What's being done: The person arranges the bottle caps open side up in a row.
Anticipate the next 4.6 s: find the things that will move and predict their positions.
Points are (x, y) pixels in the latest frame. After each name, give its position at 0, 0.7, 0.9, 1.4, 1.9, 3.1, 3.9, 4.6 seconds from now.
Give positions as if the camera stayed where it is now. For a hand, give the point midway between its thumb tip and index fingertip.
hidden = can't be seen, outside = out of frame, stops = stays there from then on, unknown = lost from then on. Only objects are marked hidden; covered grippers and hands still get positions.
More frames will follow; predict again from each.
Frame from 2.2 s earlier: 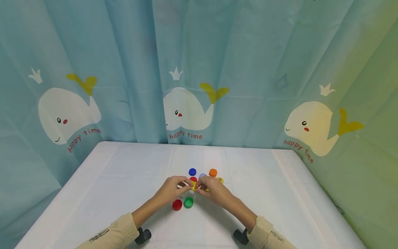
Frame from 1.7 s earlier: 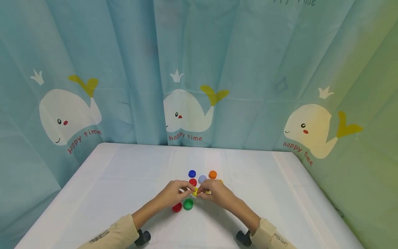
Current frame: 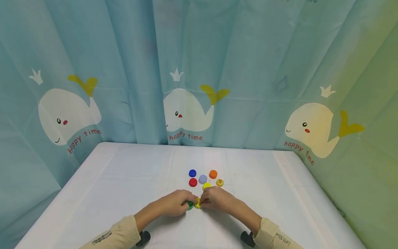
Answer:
left hand: (193, 207) (193, 197) (193, 193) (188, 181) (185, 178) (187, 175) stops
right hand: (200, 207) (202, 202) (203, 198) (205, 182) (200, 175) (194, 175) stops

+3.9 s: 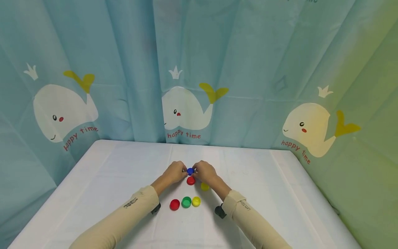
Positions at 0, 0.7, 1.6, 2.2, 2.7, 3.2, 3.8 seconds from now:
dark blue bottle cap: (190, 172) (190, 171) (193, 163) (194, 162) (195, 166) (198, 171) (201, 179)
left hand: (187, 174) (187, 173) (191, 165) (191, 163) (193, 166) (196, 173) (198, 182)
right hand: (192, 173) (191, 173) (195, 167) (194, 166) (197, 167) (200, 173) (201, 182)

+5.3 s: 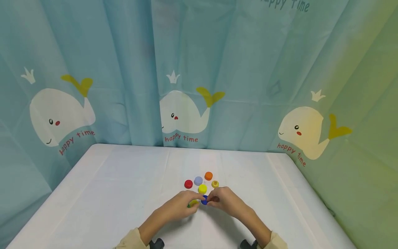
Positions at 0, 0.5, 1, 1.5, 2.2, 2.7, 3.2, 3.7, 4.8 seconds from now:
left hand: (202, 204) (201, 210) (201, 211) (202, 210) (198, 195) (190, 186) (186, 183) (186, 181) (184, 186)
right hand: (207, 206) (209, 208) (207, 211) (207, 211) (206, 197) (199, 186) (195, 181) (192, 182) (189, 185)

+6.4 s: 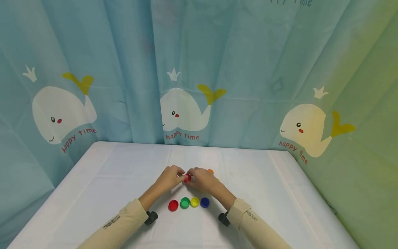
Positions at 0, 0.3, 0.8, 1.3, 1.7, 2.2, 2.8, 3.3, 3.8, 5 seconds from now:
red bottle cap: (188, 178) (187, 174) (187, 173) (194, 176) (199, 183) (204, 187) (209, 192) (213, 199) (214, 203) (214, 203)
left hand: (186, 177) (185, 177) (187, 175) (192, 178) (197, 184) (202, 190) (207, 197) (208, 203) (209, 207) (202, 188)
right hand: (187, 181) (186, 177) (187, 175) (194, 179) (199, 187) (205, 191) (212, 198) (216, 204) (216, 209) (213, 196)

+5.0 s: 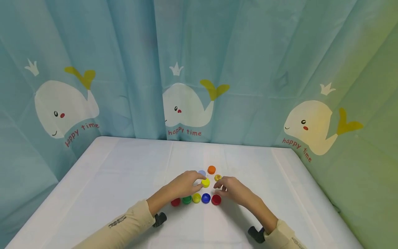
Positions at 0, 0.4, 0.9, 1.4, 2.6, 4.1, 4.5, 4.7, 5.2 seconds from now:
bright yellow bottle cap: (205, 183) (205, 183) (205, 183) (206, 183) (206, 176) (215, 191) (217, 191) (219, 191) (222, 196)
left hand: (204, 185) (202, 186) (201, 184) (201, 186) (204, 176) (213, 193) (215, 194) (217, 195) (219, 204)
right hand: (215, 193) (211, 186) (209, 184) (207, 186) (206, 179) (218, 195) (220, 196) (223, 197) (226, 202)

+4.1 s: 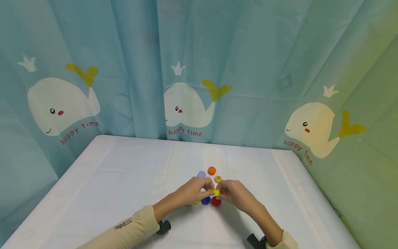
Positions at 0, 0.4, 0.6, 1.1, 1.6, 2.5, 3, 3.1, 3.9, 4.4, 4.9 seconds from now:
bright yellow bottle cap: (216, 192) (218, 192) (219, 193) (223, 197) (224, 200) (225, 204) stops
left hand: (213, 194) (216, 196) (217, 197) (219, 205) (221, 207) (221, 211) (221, 211) (221, 210) (195, 178) stops
right hand: (218, 197) (220, 198) (223, 198) (226, 204) (227, 205) (229, 209) (228, 210) (228, 210) (222, 190) (212, 180) (206, 179)

